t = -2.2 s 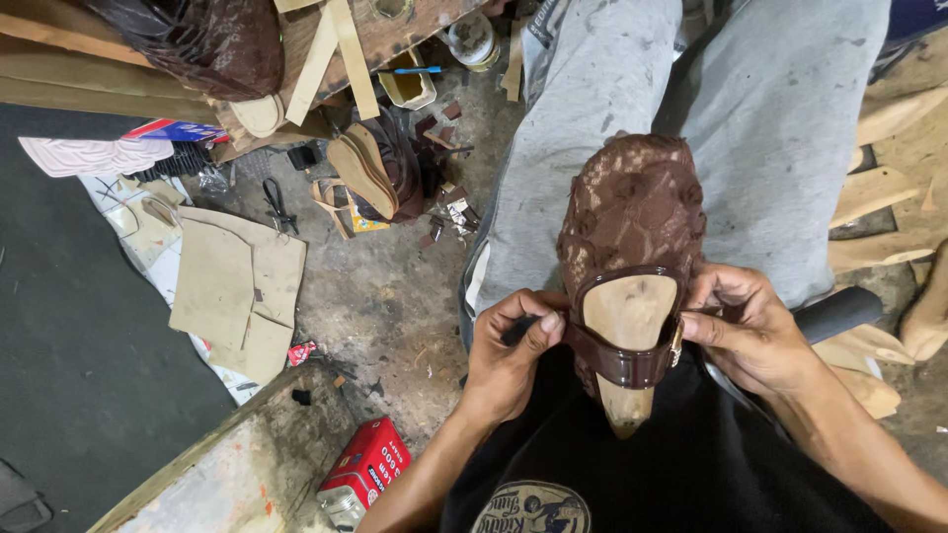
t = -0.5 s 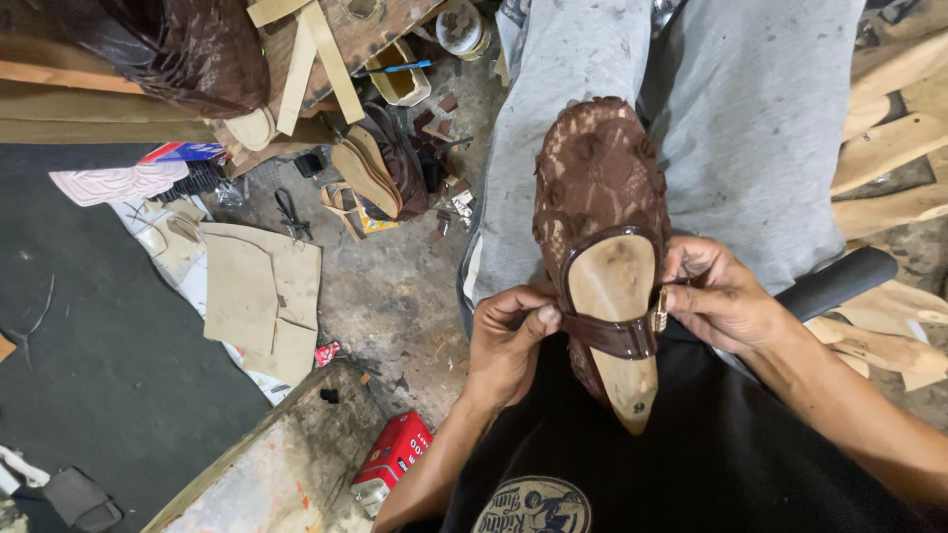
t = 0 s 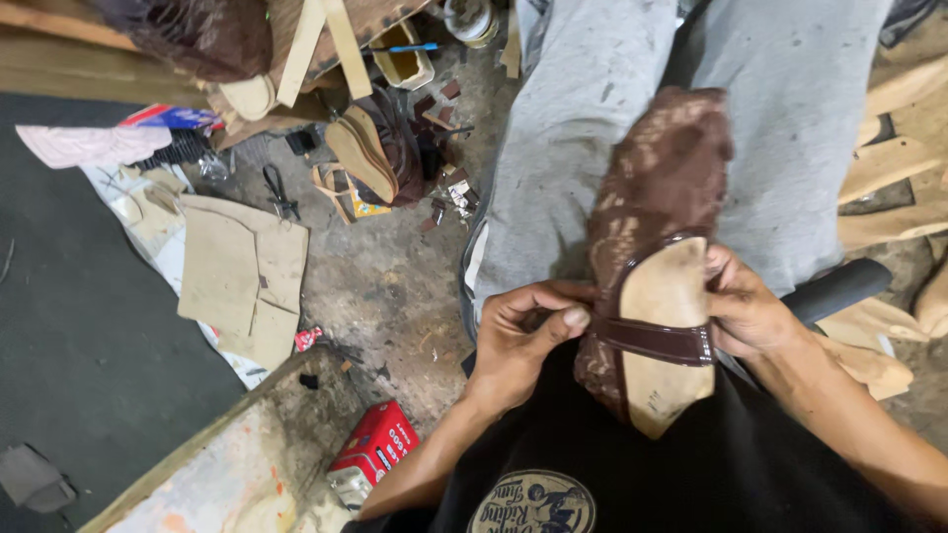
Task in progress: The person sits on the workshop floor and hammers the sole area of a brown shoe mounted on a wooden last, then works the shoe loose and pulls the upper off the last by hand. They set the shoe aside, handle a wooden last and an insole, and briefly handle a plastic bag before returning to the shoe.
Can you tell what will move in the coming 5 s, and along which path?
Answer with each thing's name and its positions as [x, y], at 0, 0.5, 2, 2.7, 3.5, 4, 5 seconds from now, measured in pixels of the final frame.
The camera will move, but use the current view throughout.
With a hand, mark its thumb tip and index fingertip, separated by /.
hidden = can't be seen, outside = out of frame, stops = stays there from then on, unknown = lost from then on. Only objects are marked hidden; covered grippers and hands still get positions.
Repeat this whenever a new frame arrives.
brown lace shoe on wooden last: [659, 259] [547, 289] [688, 195] outside outside outside outside
left hand: [578, 317]/[578, 310] [535, 319]/[541, 299] [590, 188]/[582, 187] [731, 37]/outside [752, 19]/outside [720, 40]/outside [729, 17]/outside
right hand: [691, 301]/[672, 273] [634, 337]/[653, 327] outside [758, 26]/outside outside [714, 15]/outside [774, 31]/outside

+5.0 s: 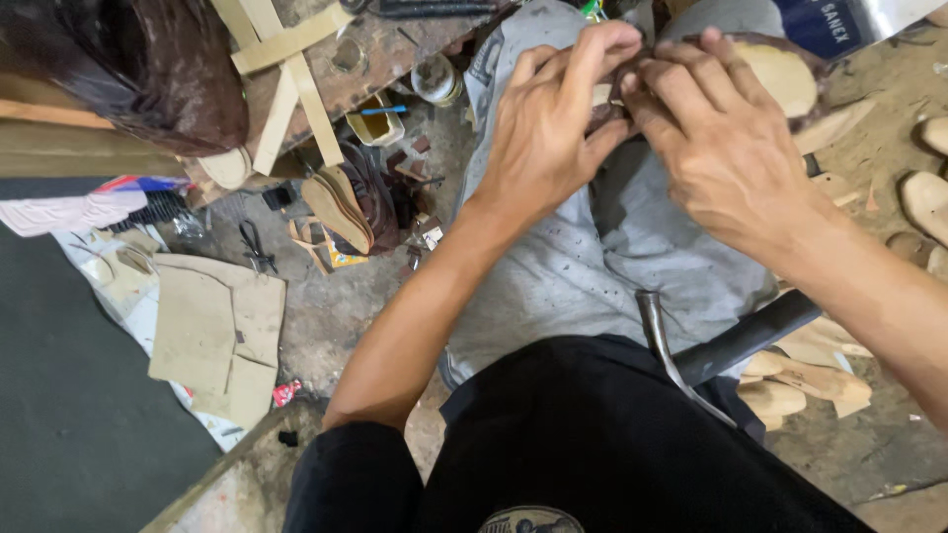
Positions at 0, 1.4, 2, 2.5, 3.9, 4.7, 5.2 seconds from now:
brown lace shoe on wooden last: [696, 77] [711, 100] [703, 102] [676, 99] [680, 116] [664, 117] [662, 99]
black-handled cobbler's hammer: [729, 348] [756, 209] [684, 198] [750, 250] [710, 340] stops
flat beige strip: [292, 40] [292, 40] [292, 40] [292, 40] [292, 40] [292, 40] [306, 7]
left hand: [629, 121]/[621, 30] [634, 148]/[615, 103] [633, 161]/[627, 57] [559, 70]/[568, 72] [638, 169]/[676, 57] [525, 54]/[515, 38] [295, 36]/outside
right hand: [661, 137]/[628, 77] [705, 212]/[732, 175] [667, 214]/[678, 196] [703, 252]/[704, 222] [758, 326]/[754, 302] [750, 203]/[721, 225] [706, 184]/[687, 210]

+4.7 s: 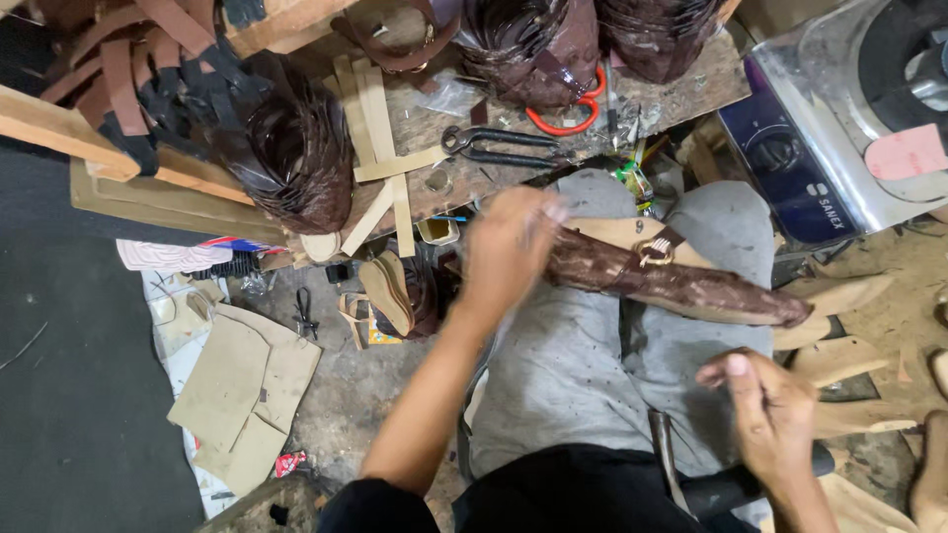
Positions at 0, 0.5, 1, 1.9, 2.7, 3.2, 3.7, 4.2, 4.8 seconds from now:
brown lace shoe on wooden last: [667, 274] [665, 260] [665, 260] [671, 224] [690, 238] [669, 238] [688, 232] [707, 243] [700, 246]
black-handled cobbler's hammer: [718, 489] [718, 489] [718, 489] [718, 489] [718, 489] [718, 489] [705, 516] [793, 380] [857, 374]
flat beige strip: [400, 164] [406, 152] [395, 134] hidden [818, 153] [686, 238] [704, 231] [723, 242] [714, 247]
left hand: [559, 216]/[554, 204] [392, 168]/[391, 142] [355, 158]/[357, 141] [598, 177]/[588, 155] [586, 198]/[600, 181] [599, 205]/[603, 190] [611, 203]/[600, 181] [628, 208]/[617, 187] [621, 212]/[611, 188]
right hand: [737, 356]/[715, 371] [702, 333]/[686, 352] [705, 304]/[700, 299] unknown

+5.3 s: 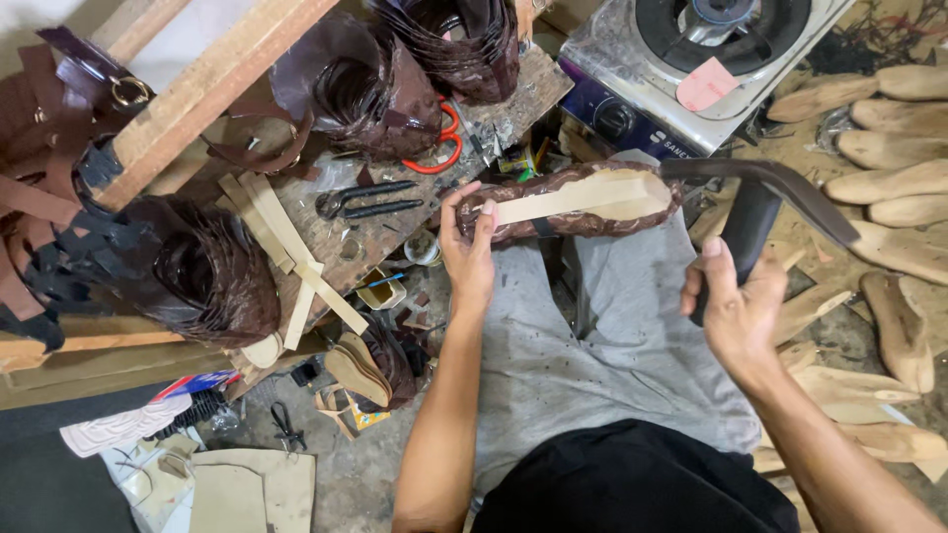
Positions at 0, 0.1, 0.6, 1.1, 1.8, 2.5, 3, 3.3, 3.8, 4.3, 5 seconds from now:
brown lace shoe on wooden last: [570, 204] [569, 205] [574, 200] [573, 204] [568, 205] [538, 200] [531, 197] [554, 195] [654, 165] [688, 170] [554, 235]
black-handled cobbler's hammer: [752, 215] [710, 210] [601, 240] [662, 288] [716, 273] [654, 225] [642, 241] [658, 251] [721, 245] [739, 241] [743, 454]
flat beige strip: [570, 200] [564, 200] [563, 200] [564, 200] [559, 201] [527, 199] [516, 195] [548, 190] [645, 165] [673, 168] [658, 181]
left hand: [492, 207]/[479, 187] [489, 208]/[479, 187] [453, 204]/[481, 190] [454, 206]/[481, 190] [497, 213]/[476, 194] [473, 210]/[457, 191] [464, 203]/[448, 181] [498, 197]/[478, 172] [601, 170]/[568, 137] [633, 191]/[616, 135] [518, 268]/[550, 237]
right hand: [696, 240]/[695, 264] [686, 250]/[694, 270] [584, 279]/[586, 268] [570, 288]/[581, 262] [632, 276]/[641, 263] [663, 250]/[674, 239] [648, 260]/[653, 257] [663, 262]/[665, 252] [715, 259]/[720, 243] [728, 255]/[727, 264] [745, 388]/[752, 371]

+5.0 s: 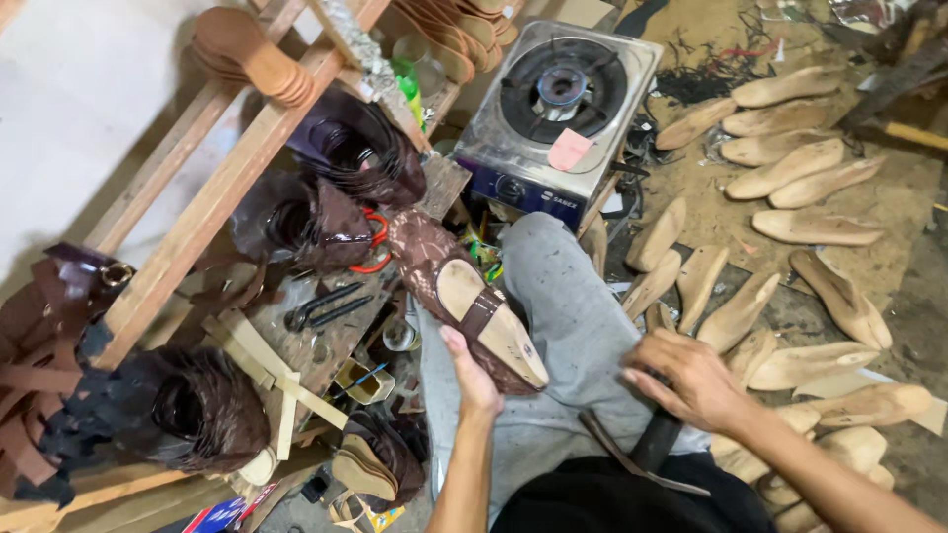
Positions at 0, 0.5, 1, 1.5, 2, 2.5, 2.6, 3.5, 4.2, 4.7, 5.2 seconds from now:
brown lace shoe on wooden last: [467, 303] [498, 269] [481, 266] [476, 267] [474, 271] [477, 270] [478, 271] [477, 225] [465, 328] [464, 335] [394, 236]
black-handled cobbler's hammer: [655, 441] [639, 433] [566, 315] [490, 306] [522, 289] [570, 238] [627, 231] [599, 397] stops
flat beige strip: [505, 250] [495, 261] [466, 265] [463, 264] [458, 271] [464, 268] [467, 269] [452, 223] hidden hidden hidden
left hand: [441, 337]/[469, 305] [482, 318]/[440, 259] [445, 298]/[397, 267] [441, 302]/[396, 274] [439, 303]/[397, 279] [437, 303]/[396, 281] [439, 302]/[399, 280] [460, 274]/[417, 233] [380, 295]/[424, 252] [373, 304]/[415, 260] [394, 328]/[397, 302]
right hand: [632, 385]/[637, 369] [636, 401]/[613, 362] [554, 351]/[546, 320] [448, 330]/[445, 305] [498, 311]/[506, 302] [553, 264]/[569, 272] [582, 248]/[579, 259] [629, 327]/[623, 334] [500, 415]/[493, 341] [500, 419]/[493, 346] [418, 286]/[413, 223]

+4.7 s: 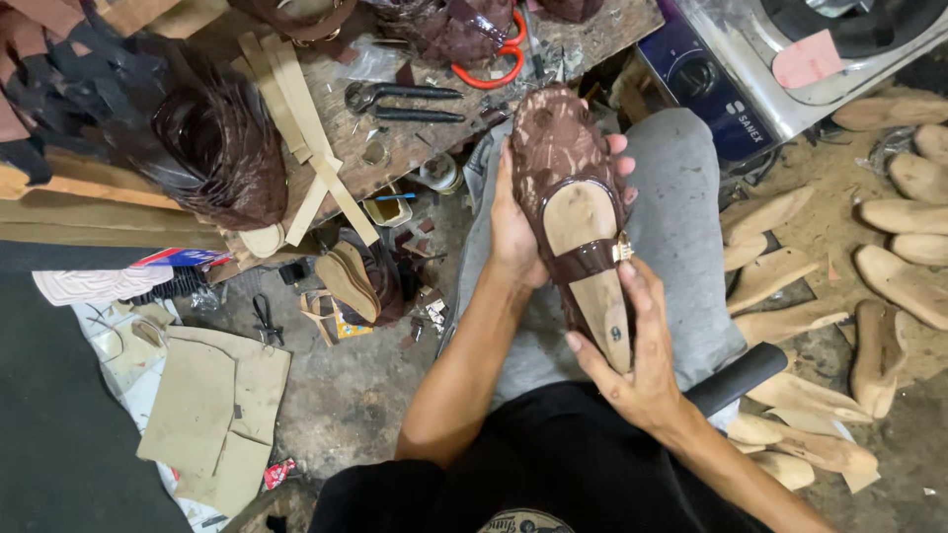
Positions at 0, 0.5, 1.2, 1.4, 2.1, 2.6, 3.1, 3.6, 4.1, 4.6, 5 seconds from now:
brown lace shoe on wooden last: [578, 230] [569, 62] outside stops
brown strap with buckle: [306, 14] [306, 14] [306, 14] [306, 14] [306, 14] [306, 14] [312, 7] [283, 91] outside outside outside
dark glossy strap with buckle: hidden hidden hidden hidden hidden hidden hidden [320, 33] [320, 33] [330, 55] outside
left hand: [502, 140]/[585, 112] [488, 175]/[500, 146] [515, 175]/[511, 142] [539, 171]/[543, 141] [450, 202]/[447, 178] outside outside [271, 80]/[264, 60] outside outside outside
right hand: [575, 336]/[625, 266] [587, 151]/[612, 59] [572, 66]/outside [640, 209]/[639, 167] [642, 253]/[629, 237] [625, 211]/[613, 195] [616, 204]/[604, 188] [621, 209]/[609, 194] [619, 215]/[608, 199] [622, 217]/[610, 201] [613, 212]/[600, 195]

